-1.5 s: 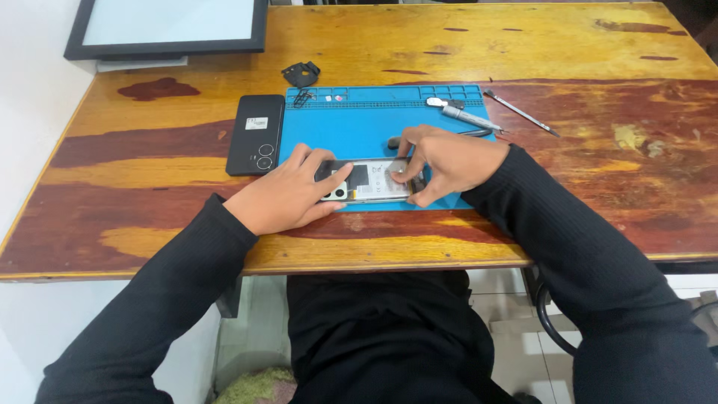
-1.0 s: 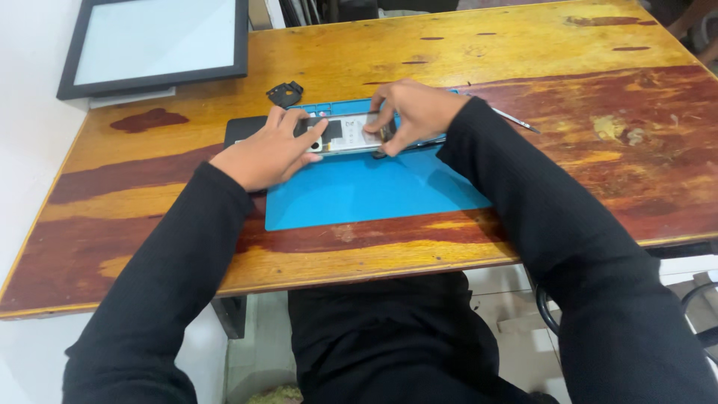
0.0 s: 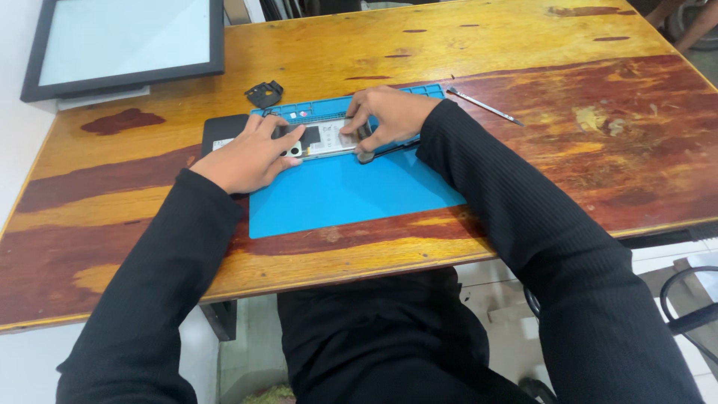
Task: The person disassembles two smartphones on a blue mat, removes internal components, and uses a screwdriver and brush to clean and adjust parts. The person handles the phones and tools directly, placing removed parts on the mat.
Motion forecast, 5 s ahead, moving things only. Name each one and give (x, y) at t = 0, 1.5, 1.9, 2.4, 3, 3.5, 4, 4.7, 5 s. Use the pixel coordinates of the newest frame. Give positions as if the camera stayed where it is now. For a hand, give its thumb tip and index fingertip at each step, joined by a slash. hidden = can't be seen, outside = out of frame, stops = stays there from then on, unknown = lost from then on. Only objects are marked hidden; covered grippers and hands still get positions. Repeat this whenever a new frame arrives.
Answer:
black smartphone body: (222, 135) (222, 135) (222, 135) (222, 135) (222, 135) (227, 157) (231, 153) (218, 140) (283, 164)
black phone back cover: (222, 134) (222, 134) (222, 134) (222, 134) (222, 134) (227, 155) (231, 151) (219, 138) (286, 163)
left hand: (295, 164)/(302, 129) (289, 171)/(277, 126) (287, 165)/(278, 127) (241, 127)/(205, 135) (256, 143)/(210, 140) (259, 144)/(204, 136) (258, 142)/(196, 126) (249, 134)/(201, 101) (295, 189)/(296, 123)
right hand: (363, 155)/(346, 134) (350, 156)/(338, 124) (350, 154)/(344, 130) (385, 117)/(390, 99) (390, 114)/(394, 97) (392, 114)/(395, 96) (394, 117)/(399, 98) (395, 119)/(399, 102) (412, 154)/(407, 125)

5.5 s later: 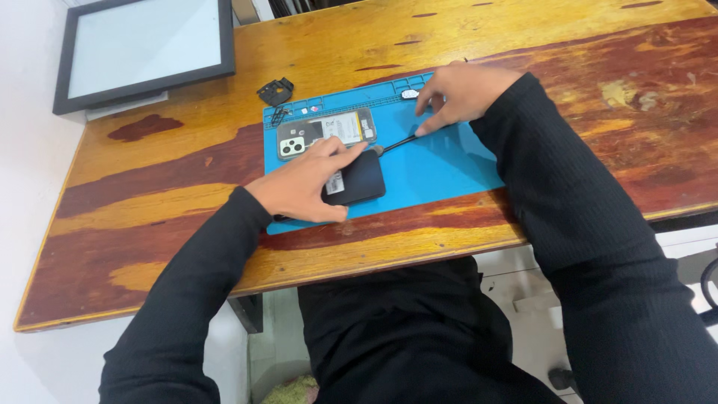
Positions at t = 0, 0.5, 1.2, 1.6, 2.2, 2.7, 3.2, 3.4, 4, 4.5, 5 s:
black phone back cover: (333, 183) (349, 184) (307, 153) (230, 153) (201, 163) (219, 156) stops
black-handled brush: (417, 135) (424, 126) (472, 81) (463, 83) stops
silver precision screwdriver: hidden hidden (448, 105) (439, 106) (381, 119) (373, 124) (374, 130) (378, 122) (365, 130) stops
left hand: (342, 214)/(364, 142) (348, 217)/(364, 150) (332, 173)/(328, 112) (265, 156)/(230, 151) (292, 145)/(262, 111) (356, 219)/(355, 179) stops
right hand: (422, 135)/(422, 111) (443, 124)/(441, 114) (476, 73)/(481, 65) (443, 117)/(444, 103) (383, 121)/(368, 84) (375, 131)/(365, 97) (372, 141)/(371, 107) (363, 129)/(375, 99) (367, 147)/(353, 108) (363, 137)/(360, 100) (367, 132)/(361, 101)

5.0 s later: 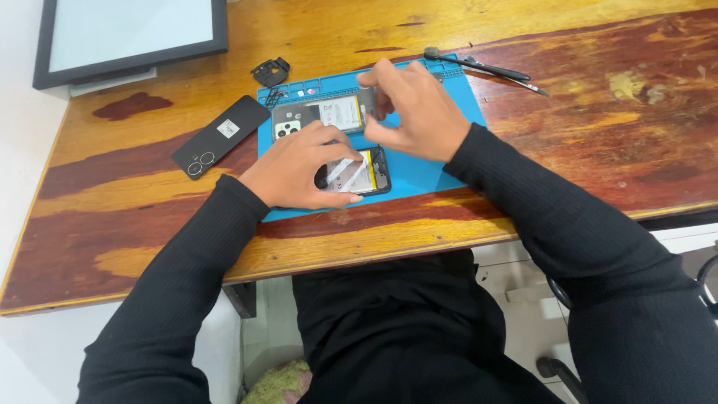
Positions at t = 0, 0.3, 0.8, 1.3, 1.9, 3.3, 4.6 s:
silver precision screwdriver: (372, 112) (373, 114) (374, 115) (370, 127) (379, 122) (362, 124) (375, 137)
left hand: (355, 202)/(355, 166) (354, 204)/(354, 167) (353, 204)/(353, 166) (353, 204)/(353, 164) (259, 99)/(259, 95) (274, 117)/(273, 107) (277, 124)/(279, 112)
right hand: (370, 117)/(366, 84) (370, 120)/(374, 89) (360, 122)/(374, 95) (352, 123)/(376, 110) (357, 113)/(382, 98) (347, 133)/(349, 101) (366, 144)/(367, 113)

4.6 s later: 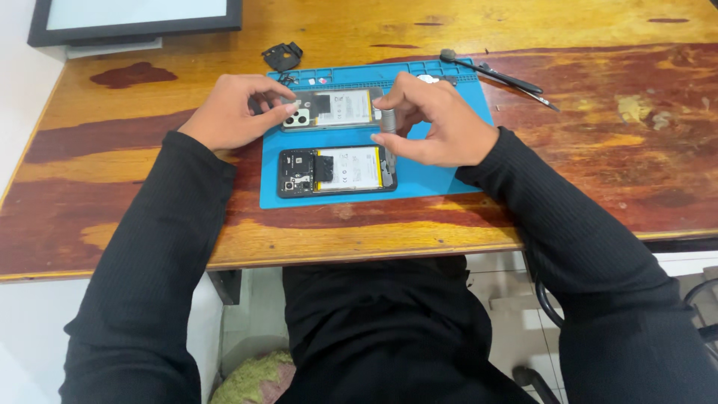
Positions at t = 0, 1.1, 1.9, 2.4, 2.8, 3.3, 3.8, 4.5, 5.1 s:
black smartphone body: (337, 171) (337, 171) (337, 171) (337, 171) (337, 171) (360, 171) stops
silver precision screwdriver: (389, 135) (388, 146) (394, 148) (391, 147) (397, 131) (346, 113) (340, 112) (327, 114) (327, 127)
left hand: (290, 112)/(292, 100) (290, 113)/(291, 102) (290, 115)/(291, 102) (270, 171)/(272, 131) (278, 204)/(285, 150) (309, 207)/(300, 153) (309, 207)/(301, 151) (312, 184)/(307, 147) (296, 103)/(309, 131)
right hand: (380, 141)/(386, 109) (383, 166)/(396, 133) (387, 151)/(395, 134) (391, 166)/(397, 132) (389, 145)/(397, 112) (346, 120)/(345, 79) (335, 119)/(335, 83) (323, 127)/(322, 91) (318, 140)/(315, 98)

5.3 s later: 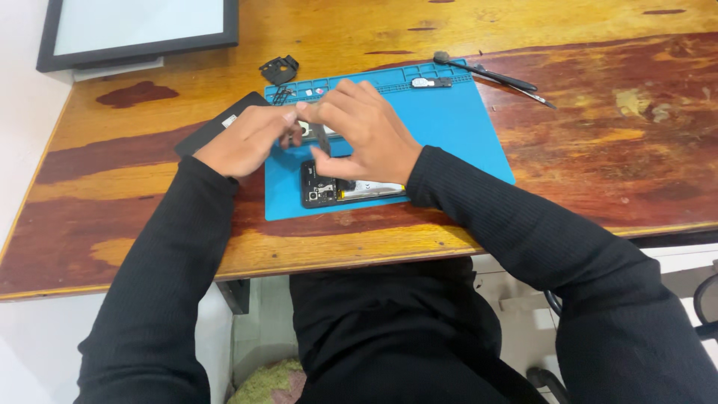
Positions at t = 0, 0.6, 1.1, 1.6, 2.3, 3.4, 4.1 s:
silver precision screwdriver: (321, 136) (324, 127) (323, 127) (320, 125) (330, 131) (316, 149) (321, 152)
left hand: (293, 111)/(302, 137) (302, 132)/(312, 135) (292, 113)/(319, 128) (291, 110)/(307, 124) (295, 121)/(306, 125) (300, 123)/(302, 134) (284, 110)/(310, 138)
right hand: (319, 151)/(304, 111) (309, 137)/(308, 105) (319, 136)/(307, 99) (316, 139)/(301, 98) (324, 145)/(322, 106) (328, 163)/(301, 127) (312, 167)/(309, 132)

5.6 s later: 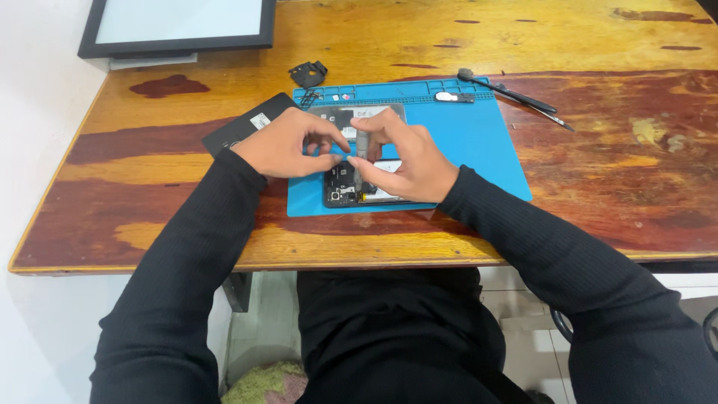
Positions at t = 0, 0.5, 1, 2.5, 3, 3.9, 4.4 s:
silver precision screwdriver: (361, 151) (362, 149) (369, 151) (375, 126) (376, 122) (383, 115) (384, 115)
left hand: (334, 163)/(346, 152) (335, 164)/(344, 152) (342, 202)/(346, 185) (350, 183)/(354, 174) (349, 176)/(351, 169) (343, 155)/(345, 154) (344, 156)/(348, 154)
right hand: (357, 166)/(353, 121) (358, 159)/(356, 119) (363, 142)/(369, 114) (369, 128)/(382, 94) (371, 124)/(391, 90) (381, 118)/(406, 82) (379, 120)/(405, 82)

